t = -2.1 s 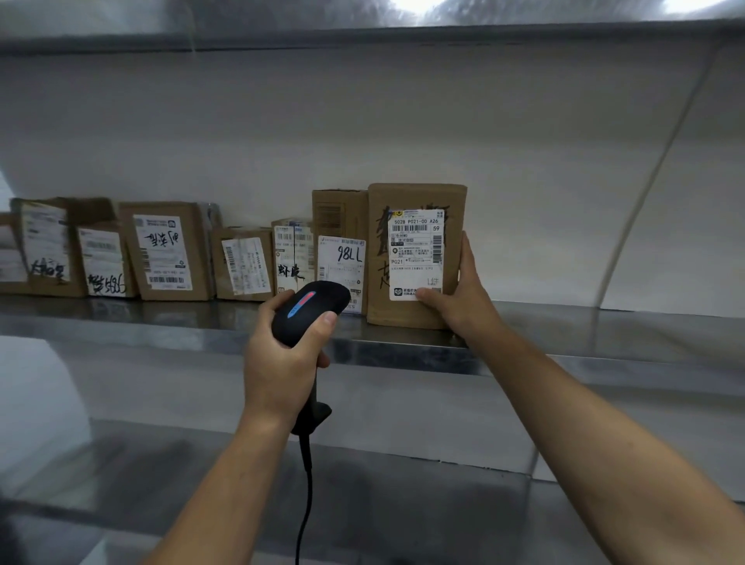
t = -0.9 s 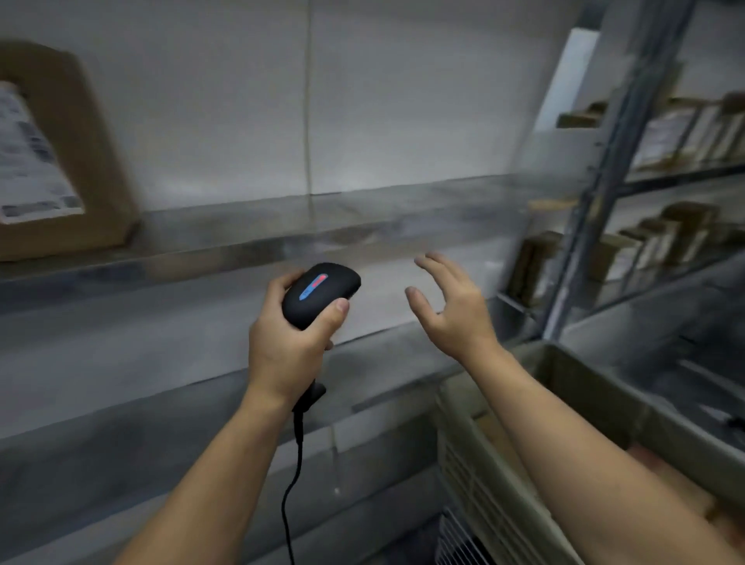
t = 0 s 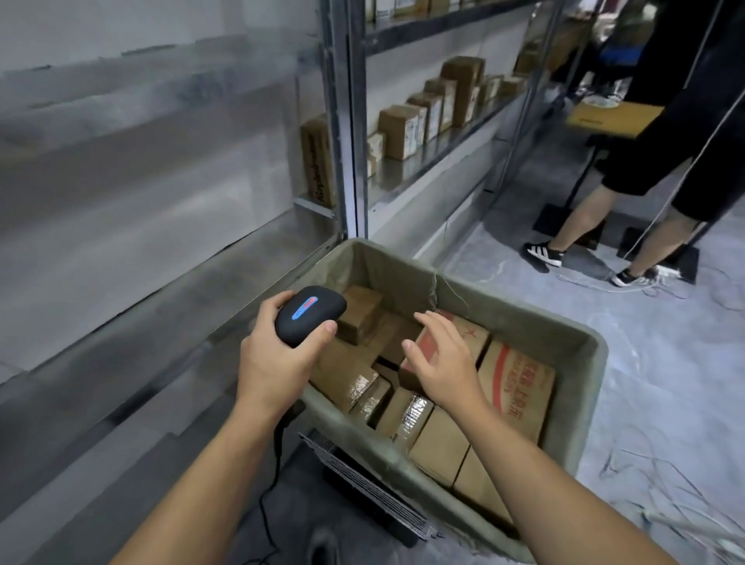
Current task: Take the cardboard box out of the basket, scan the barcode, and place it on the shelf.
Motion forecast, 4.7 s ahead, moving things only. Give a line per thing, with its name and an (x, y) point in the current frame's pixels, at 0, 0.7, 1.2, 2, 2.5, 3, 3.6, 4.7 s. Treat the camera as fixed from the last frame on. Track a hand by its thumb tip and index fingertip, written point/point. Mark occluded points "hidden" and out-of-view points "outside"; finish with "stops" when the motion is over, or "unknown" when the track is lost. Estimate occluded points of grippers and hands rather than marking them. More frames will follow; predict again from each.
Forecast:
black handheld barcode scanner: (310, 316) (379, 292) (375, 294) (363, 292) (352, 293) (357, 287) (354, 289) (337, 297)
cardboard box with red tape and beige sticker: (445, 347) (445, 347) (447, 345) (425, 335) (442, 338) (428, 336) (420, 343) (413, 322)
left hand: (333, 326)/(306, 296) (390, 298)/(380, 283) (383, 299)/(377, 288) (374, 295)/(364, 284) (361, 297)/(353, 282) (366, 289)/(359, 280) (364, 293)/(356, 279) (347, 307)/(336, 284)
right hand: (406, 342)/(413, 314) (416, 343)/(449, 332) (407, 346)/(454, 333) (427, 352)/(448, 325) (402, 346)/(446, 324) (416, 347)/(456, 329) (421, 356)/(451, 347) (418, 335)/(450, 314)

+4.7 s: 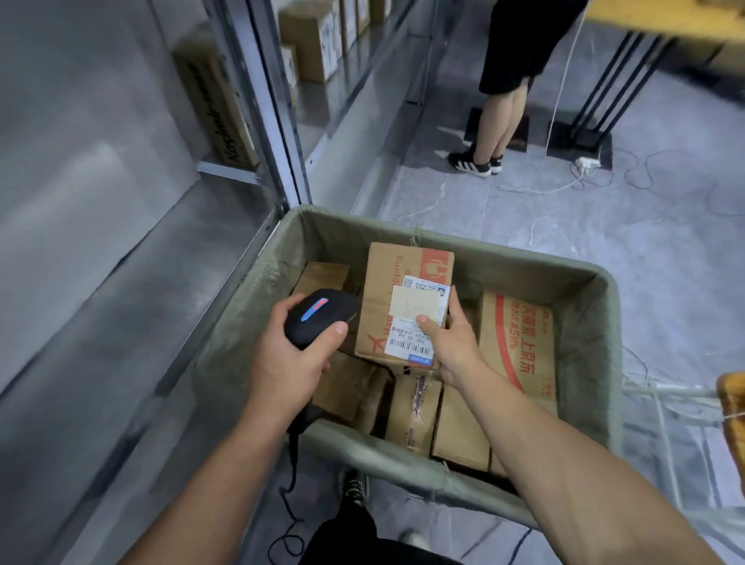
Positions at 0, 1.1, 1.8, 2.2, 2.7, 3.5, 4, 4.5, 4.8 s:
black handheld barcode scanner: (320, 318) outside hidden hidden hidden hidden hidden hidden hidden
cardboard box with red tape and beige sticker: (406, 305) (281, 191) (116, 225) outside hidden hidden hidden hidden hidden
left hand: (338, 328)/(313, 299) outside unknown
right hand: (418, 322)/(447, 286) (311, 248)/(373, 149) (113, 366)/(201, 208) unknown

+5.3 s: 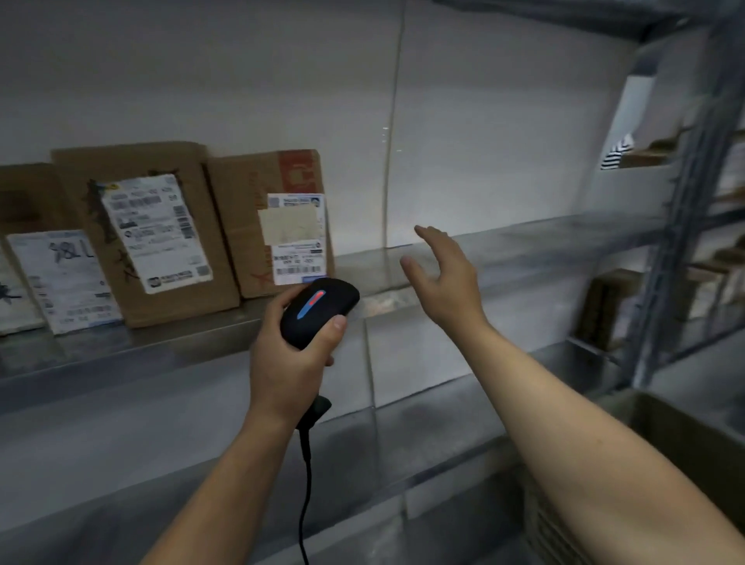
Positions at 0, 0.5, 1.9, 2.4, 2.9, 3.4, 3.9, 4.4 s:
black handheld barcode scanner: (318, 312) (516, 320) outside outside outside outside outside outside
left hand: (341, 319)/(311, 286) (542, 334)/(505, 298) outside outside outside outside outside outside
right hand: (404, 259)/(416, 231) (606, 309)/(611, 281) outside outside outside outside outside outside

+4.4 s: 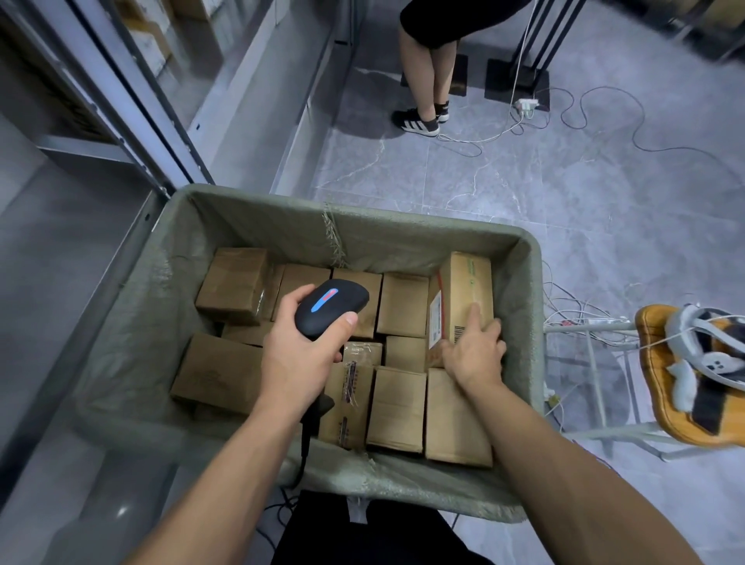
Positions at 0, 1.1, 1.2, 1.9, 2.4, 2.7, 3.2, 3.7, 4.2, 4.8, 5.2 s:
black handheld barcode scanner: (331, 308) (204, 422) (158, 465) outside outside outside outside hidden hidden hidden hidden
cardboard box with curved red stripe: (462, 308) (331, 312) (302, 325) (61, 539) (42, 558) (162, 434) (148, 425) hidden hidden hidden hidden
left hand: (348, 314)/(320, 285) (240, 424)/(182, 395) (213, 465)/(135, 430) outside outside outside outside unknown
right hand: (443, 339)/(474, 305) (366, 359)/(386, 273) (344, 372)/(362, 271) (212, 499)/(147, 369) (193, 492)/(100, 384) (263, 398)/(206, 298) (265, 402)/(207, 259) outside unknown

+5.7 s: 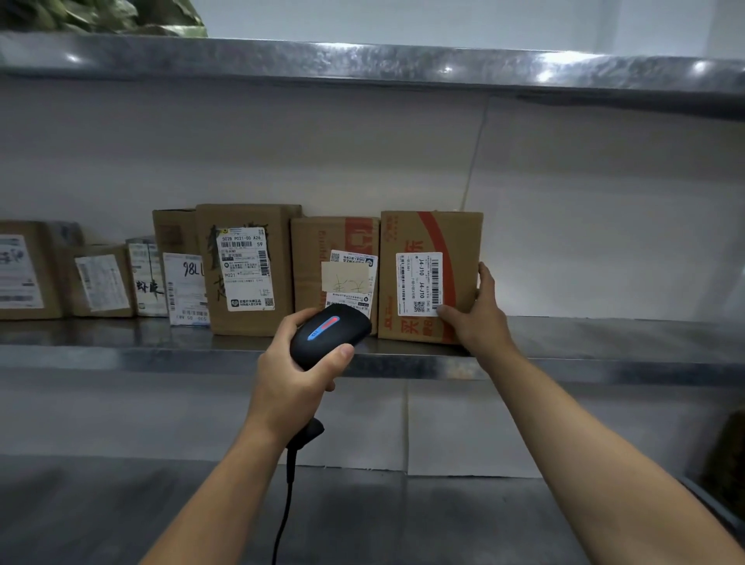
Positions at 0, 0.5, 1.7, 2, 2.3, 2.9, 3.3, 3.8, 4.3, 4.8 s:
black handheld barcode scanner: (328, 337) (338, 327) (420, 383) (517, 445) (642, 531) outside outside outside outside outside
left hand: (348, 350)/(327, 313) (358, 339)/(335, 306) (437, 401)/(419, 361) (534, 468)/(513, 418) (666, 561)/(637, 500) outside outside outside outside outside
right hand: (438, 304)/(475, 262) (440, 299)/(472, 258) (519, 358)/(530, 335) (628, 451)/(637, 426) outside outside outside outside outside outside

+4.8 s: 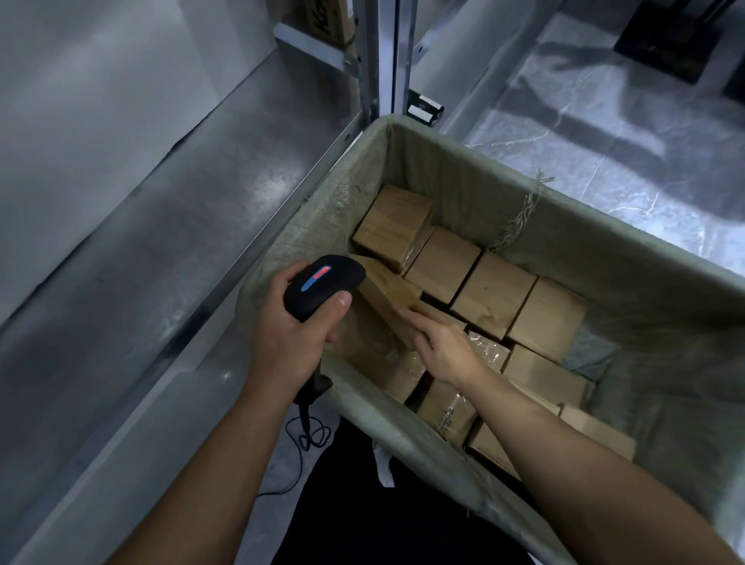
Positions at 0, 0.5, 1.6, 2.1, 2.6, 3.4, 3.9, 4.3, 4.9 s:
black handheld barcode scanner: (324, 287) (311, 282) (304, 305) (303, 344) (220, 547) hidden hidden hidden hidden
flat cardboard box with white and blue label: (387, 299) (390, 280) (401, 296) (411, 250) (390, 302) hidden hidden hidden hidden
left hand: (342, 293)/(314, 261) (330, 286)/(300, 257) (329, 311)/(291, 277) (329, 354)/(280, 311) outside/(212, 482) unknown
right hand: (414, 331)/(395, 304) (406, 322)/(408, 284) (424, 338)/(435, 298) (447, 310)/(461, 260) (432, 372)/(461, 311) outside/(359, 491) unknown

